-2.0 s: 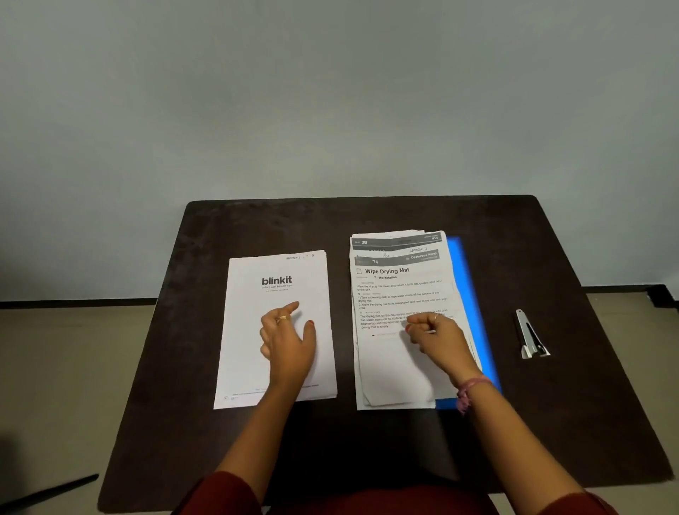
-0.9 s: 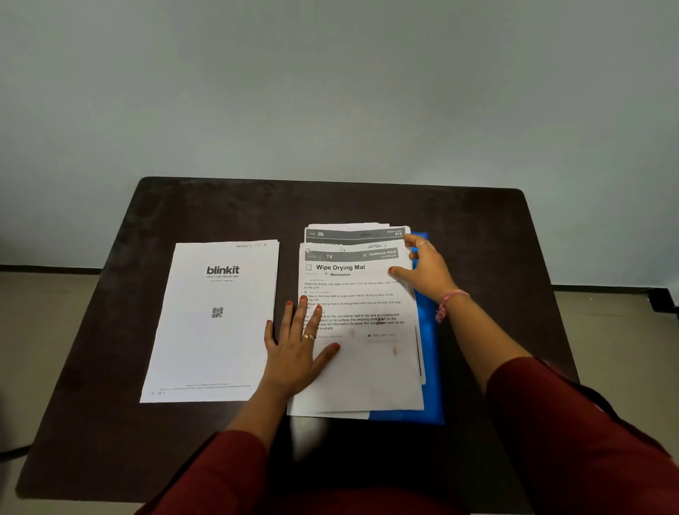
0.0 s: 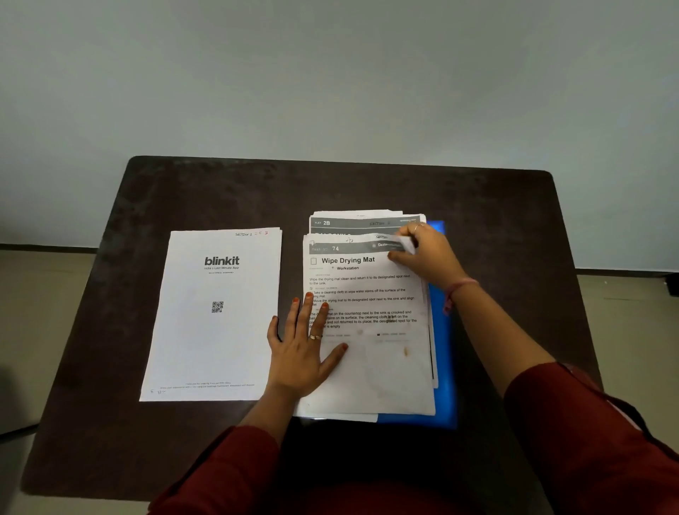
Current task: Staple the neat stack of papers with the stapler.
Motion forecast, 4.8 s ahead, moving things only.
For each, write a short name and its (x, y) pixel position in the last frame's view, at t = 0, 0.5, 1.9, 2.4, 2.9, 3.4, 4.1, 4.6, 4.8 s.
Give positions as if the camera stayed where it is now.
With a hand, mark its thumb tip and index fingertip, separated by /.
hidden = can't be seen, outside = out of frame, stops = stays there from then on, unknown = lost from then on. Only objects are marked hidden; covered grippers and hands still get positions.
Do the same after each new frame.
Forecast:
paper stack titled Wipe Drying Mat: (363, 319) (362, 319) (363, 378) (363, 394) (362, 393) (360, 394) (362, 405) stops
left hand: (340, 340)/(323, 306) (340, 340)/(322, 307) (310, 344)/(326, 342) (305, 351)/(314, 355) (291, 331)/(286, 315) (278, 314)/(289, 284) (339, 337)/(353, 319) (317, 372)/(346, 349) (305, 378)/(340, 355)
right hand: (391, 253)/(397, 243) (399, 284)/(399, 273) (409, 329)/(408, 318) (420, 353)/(416, 345) (423, 302)/(425, 283) (408, 303)/(403, 291) (410, 377)/(401, 370) (403, 307)/(405, 287) (407, 299)/(403, 290)

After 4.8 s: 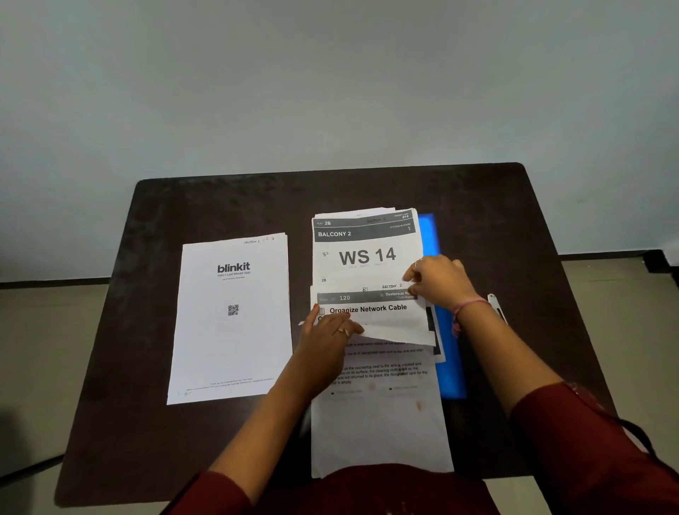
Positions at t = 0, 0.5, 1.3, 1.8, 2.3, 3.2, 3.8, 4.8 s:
left hand: (323, 363)/(354, 338) (339, 333)/(355, 331) (348, 345)/(358, 332) (362, 335)/(360, 324) (355, 342)/(360, 339) (366, 339)/(365, 339) (359, 340)/(359, 342) (364, 332)/(371, 303)
right hand: (408, 283)/(404, 276) (413, 312)/(410, 312) (409, 285)/(403, 277) (413, 292)/(408, 292) (408, 340)/(406, 339) (411, 287)/(406, 287) (415, 342)/(412, 337) (411, 299)/(406, 300)

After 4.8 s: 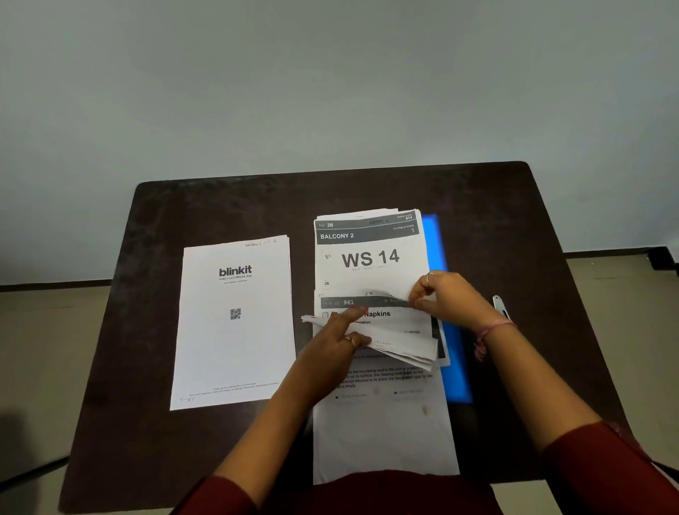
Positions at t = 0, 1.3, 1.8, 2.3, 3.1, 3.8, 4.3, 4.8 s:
paper stack titled Wipe Drying Mat: (381, 380) (381, 381) (381, 388) (381, 337) (377, 289) (383, 297) (390, 354) (389, 367)
left hand: (368, 337)/(374, 307) (347, 289)/(347, 292) (336, 357)/(339, 352) (326, 297)/(323, 285) (329, 278)/(312, 257) (328, 245)/(324, 237) (339, 312)/(344, 311) (327, 289)/(333, 296)
right hand: (415, 302)/(410, 303) (410, 331)/(405, 319) (409, 330)/(405, 323) (430, 290)/(435, 271) (449, 256)/(447, 232) (469, 211)/(464, 199) (430, 287)/(422, 282) (432, 308)/(426, 303)

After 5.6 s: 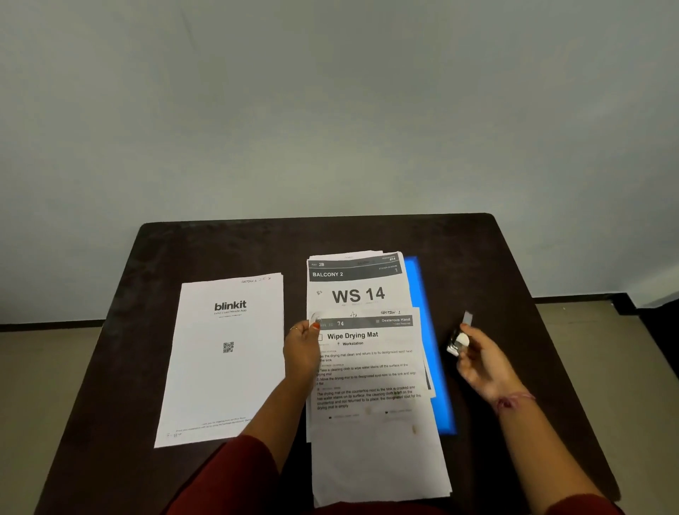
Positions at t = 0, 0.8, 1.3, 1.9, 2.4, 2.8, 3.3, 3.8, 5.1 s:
paper stack titled Wipe Drying Mat: (375, 400) (374, 399) (376, 395) (378, 395) (379, 395) (373, 398) (370, 402) (368, 397) (235, 360)
silver stapler: (460, 336) (343, 306) (331, 302) (333, 305) (336, 305) (409, 296) (469, 367) stops
left hand: (314, 323)/(318, 328) (316, 325)/(318, 323) (317, 325)/(319, 323) (332, 327)/(328, 330) (329, 345)/(324, 331) (317, 347)/(319, 342) (311, 341)/(315, 338) (306, 335)/(312, 335) (181, 389)/(188, 378)
right hand: (458, 327)/(457, 332) (342, 314)/(338, 297) (333, 309)/(329, 299) (329, 312)/(326, 296) (336, 310)/(332, 296) (398, 296)/(408, 304) (464, 375)/(476, 377) (456, 359)/(474, 365) (289, 350)/(286, 345)

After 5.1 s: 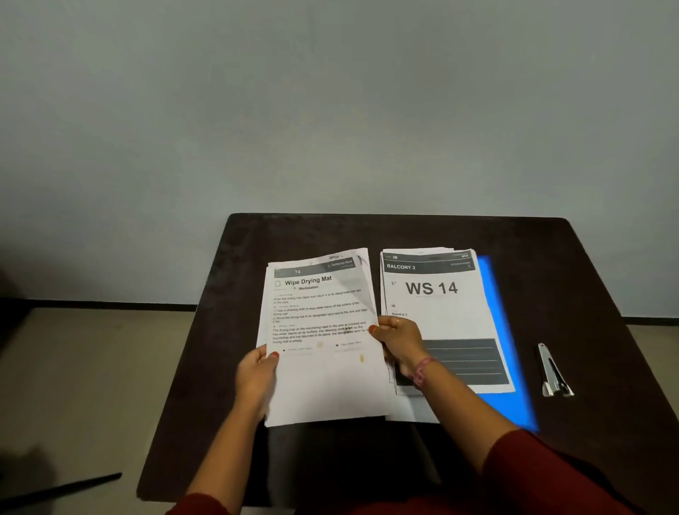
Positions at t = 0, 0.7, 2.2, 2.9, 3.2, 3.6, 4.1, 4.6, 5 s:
paper stack titled Wipe Drying Mat: (323, 334) (308, 330) stops
paper stack titled WS 14: (438, 317) (438, 317) (437, 317) (439, 322) (438, 316) (446, 318) (447, 363) (448, 371) (453, 384)
left hand: (276, 355)/(282, 347) (261, 344)/(257, 338) (415, 351)/(395, 305) (414, 356)/(398, 312) (416, 356)/(397, 312) (398, 301)/(385, 297) (397, 287)/(401, 285) (398, 275)/(412, 288) (404, 285)/(418, 301)
right hand: (370, 331)/(368, 326) (355, 323)/(356, 323) (482, 302)/(495, 295) (460, 307)/(452, 292) (477, 287)/(475, 277) (489, 294)/(484, 282) (486, 330)/(478, 314) (483, 332)/(475, 317) (489, 300)/(475, 289)

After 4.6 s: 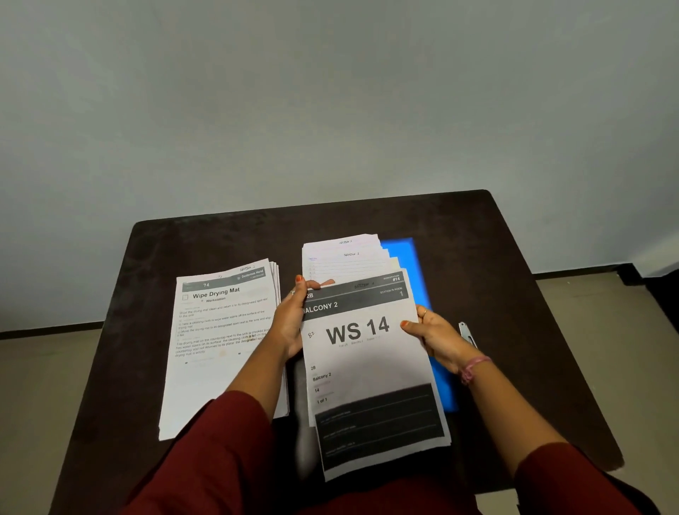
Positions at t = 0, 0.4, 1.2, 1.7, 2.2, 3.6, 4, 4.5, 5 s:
paper stack titled WS 14: (368, 367) (375, 378) (371, 377) (368, 373) (368, 376) stops
left hand: (306, 277)/(322, 289) (317, 285)/(332, 301) (307, 281)/(327, 302) (300, 278)/(320, 296) (346, 323)/(341, 288) (345, 329)/(346, 328) (343, 316)/(342, 319) (345, 327)/(353, 324) (346, 329)/(350, 325)
right hand: (400, 323)/(393, 308) (406, 288)/(393, 278) (404, 301)/(396, 288) (396, 291)/(392, 284) (408, 323)/(399, 314) (398, 326)/(390, 320) (394, 296)/(395, 285) (405, 284)/(398, 293) (397, 305)/(393, 295)

